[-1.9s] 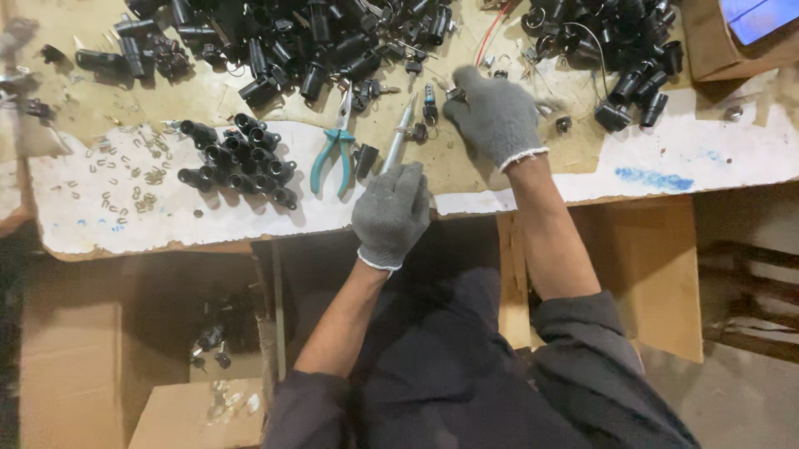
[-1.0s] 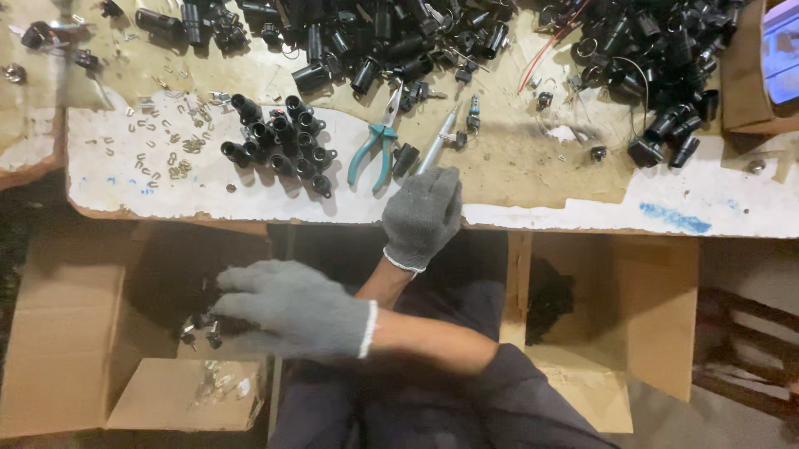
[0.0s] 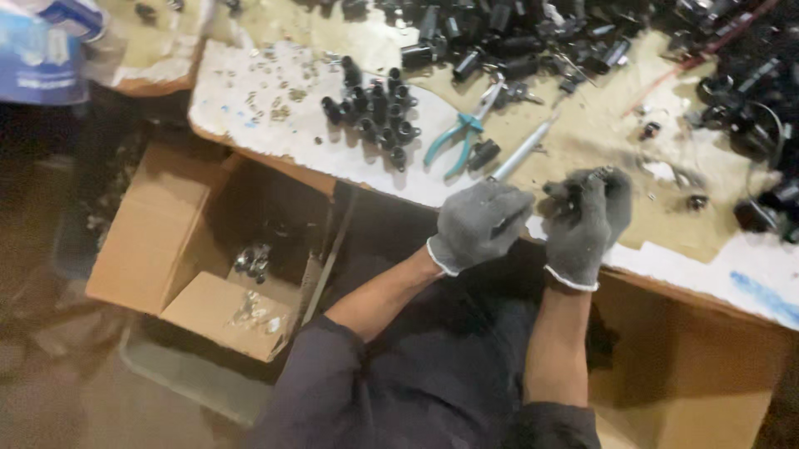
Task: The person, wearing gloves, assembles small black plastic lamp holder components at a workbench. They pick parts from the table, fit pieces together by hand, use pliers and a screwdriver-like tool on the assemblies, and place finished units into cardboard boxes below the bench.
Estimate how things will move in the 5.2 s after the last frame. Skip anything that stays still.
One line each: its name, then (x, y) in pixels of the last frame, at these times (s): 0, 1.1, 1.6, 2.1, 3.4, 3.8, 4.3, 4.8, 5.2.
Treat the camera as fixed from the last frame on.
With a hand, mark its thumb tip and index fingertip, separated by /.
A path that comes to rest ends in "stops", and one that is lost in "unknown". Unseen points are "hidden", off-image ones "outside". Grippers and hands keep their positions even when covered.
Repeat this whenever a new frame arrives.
lock cylinder with black-headed key: (604, 176) (595, 165) (597, 164) (594, 165) (572, 180) stops
right hand: (599, 179)/(609, 173) (583, 174)/(597, 173) (585, 176)/(597, 174) (583, 174)/(594, 172) (570, 189)/(578, 177) (570, 190)/(576, 178) (571, 191)/(573, 179) (563, 189)/(567, 181) (557, 189)/(564, 186)

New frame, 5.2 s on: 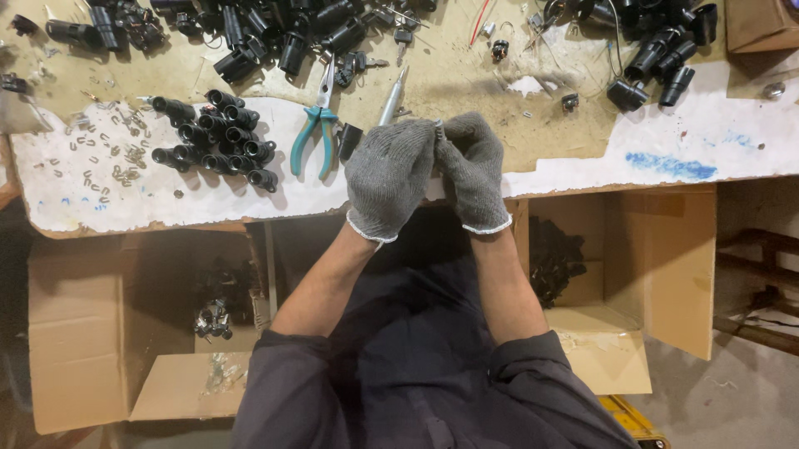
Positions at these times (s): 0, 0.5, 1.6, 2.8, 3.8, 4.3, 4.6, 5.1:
lock cylinder with black-headed key: (439, 130) (431, 144) (426, 150) (359, 170) hidden hidden hidden hidden
left hand: (431, 140)/(429, 125) (424, 152)/(423, 132) (417, 150)/(410, 137) (375, 147)/(364, 147) (378, 167)/(369, 152) (368, 176)/(363, 163) (363, 168)/(358, 156) (359, 159)/(353, 151)
right hand: (435, 140)/(442, 133) (427, 154)/(435, 150) (423, 157)/(431, 153) (420, 83)/(418, 74) (262, 141)/(265, 134) (192, 163)/(208, 166) (308, 173)/(314, 159) (513, 133)/(490, 132)

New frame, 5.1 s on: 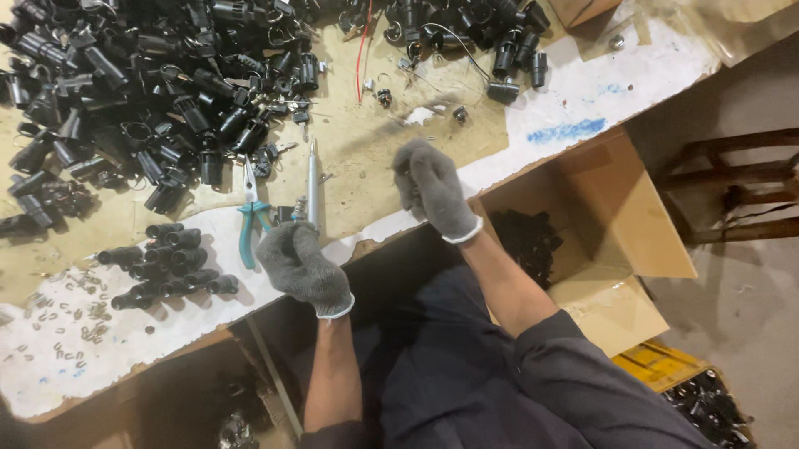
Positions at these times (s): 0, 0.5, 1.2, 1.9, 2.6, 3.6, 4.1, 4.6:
lock cylinder with black-headed key: hidden (362, 207) (410, 190) (415, 178) (417, 178) hidden hidden hidden
black plastic cylindrical housing: (408, 172) (425, 177) (427, 186) (429, 176) (426, 179) (445, 150) (412, 174) hidden
small round black contact cap: (385, 96) (385, 96) (385, 96) (385, 96) (385, 96) (388, 144) (390, 174) hidden
left hand: (301, 230)/(293, 226) (345, 217)/(344, 215) (399, 183)/(396, 192) (413, 185)/(403, 175) (416, 189)/(407, 181) (392, 87)/(383, 79) (382, 179)/(380, 164) (401, 198)/(394, 189)
right hand: (419, 157)/(402, 162) (429, 148)/(422, 158) (424, 167)/(420, 174) (426, 151)/(422, 163) (423, 148)/(420, 163) (420, 156)/(428, 152) (382, 181)/(396, 172) (385, 186)/(392, 183)

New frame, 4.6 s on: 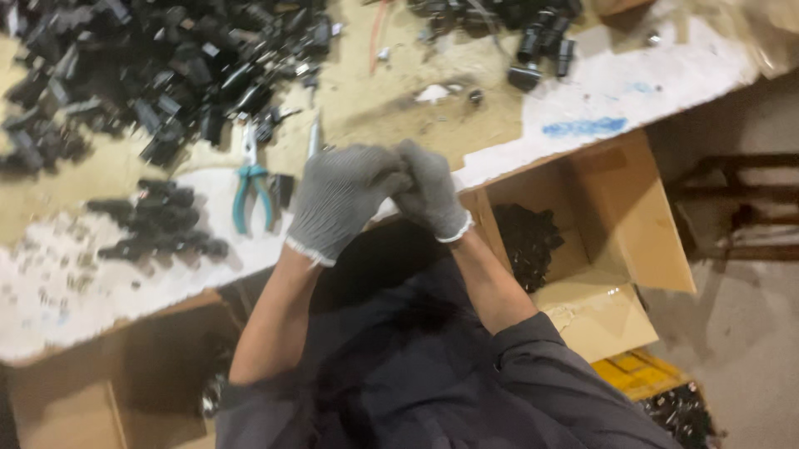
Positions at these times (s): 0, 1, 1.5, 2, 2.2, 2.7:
pile of black lock housings: (506, 22) (506, 22) (506, 22) (506, 22) (497, 11) (416, 24)
left hand: (402, 179)/(397, 169) (396, 173)/(403, 157) (364, 196)/(358, 188) (372, 197)/(368, 187) (373, 196)/(368, 186) (380, 191)/(369, 182)
right hand: (389, 165)/(396, 162) (387, 169)/(397, 121) (539, 230)/(532, 224) (531, 145)/(622, 77) (516, 95)/outside (428, 122)/(432, 12)

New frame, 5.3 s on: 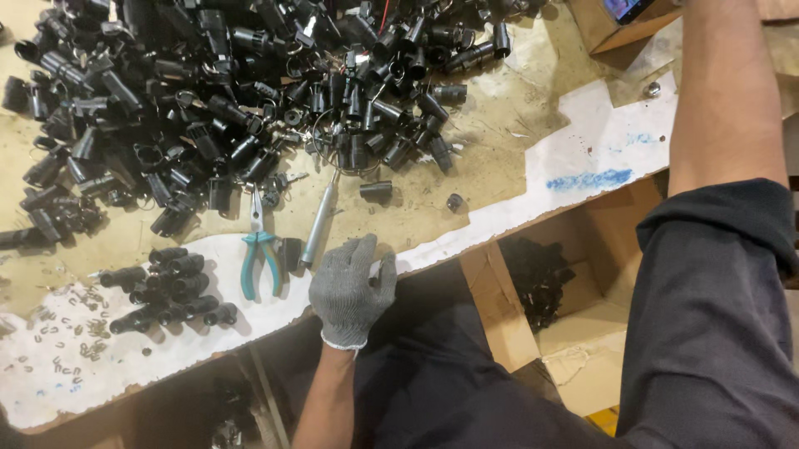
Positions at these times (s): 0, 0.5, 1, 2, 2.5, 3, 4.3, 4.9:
small brown cardboard box: (618, 25) (607, 29) (599, 31) (604, 52) (607, 67) stops
left hand: (387, 252)/(373, 237) (386, 251)/(371, 237) (386, 251)/(372, 239) (386, 253)/(371, 239) (387, 254)/(372, 241) (369, 290)/(364, 287) (358, 372)/(344, 364) (344, 365)/(339, 371)

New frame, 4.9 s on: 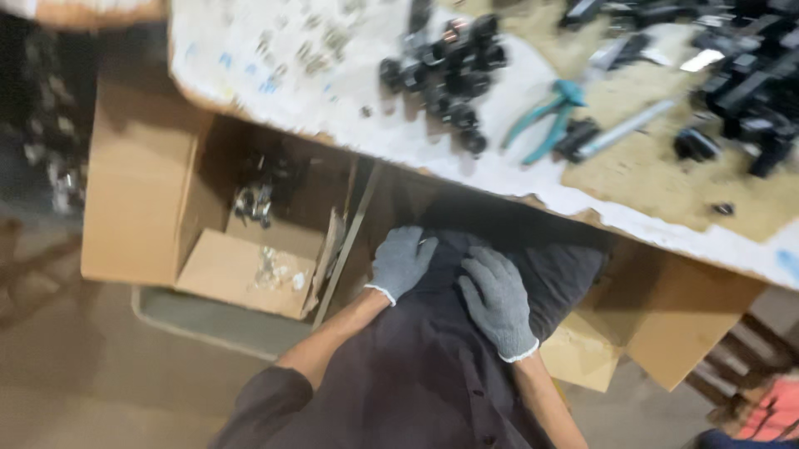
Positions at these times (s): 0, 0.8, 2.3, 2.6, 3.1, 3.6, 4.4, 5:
black cylindrical lock assembly: (695, 145) (695, 140) (685, 197) (683, 202) (670, 205) (666, 208) (659, 212) (662, 214)
silver screwdriver: (627, 127) (627, 127) (647, 121) (663, 166) (701, 282) (662, 317) (653, 279) (669, 290)
left hand: (436, 238)/(421, 237) (595, 175)/(620, 150) (598, 145)/(591, 136) (622, 183)/(617, 164) (686, 303)/(688, 282) (685, 307)/(697, 291) (685, 296)/(681, 261) (684, 291)/(698, 273)
right hand: (464, 278)/(466, 261) (658, 156)/(722, 132) (664, 180)/(694, 185) (660, 179)/(687, 191) (648, 180)/(669, 198) (647, 180)/(661, 198) (647, 181)/(663, 192) (647, 182)/(668, 198)

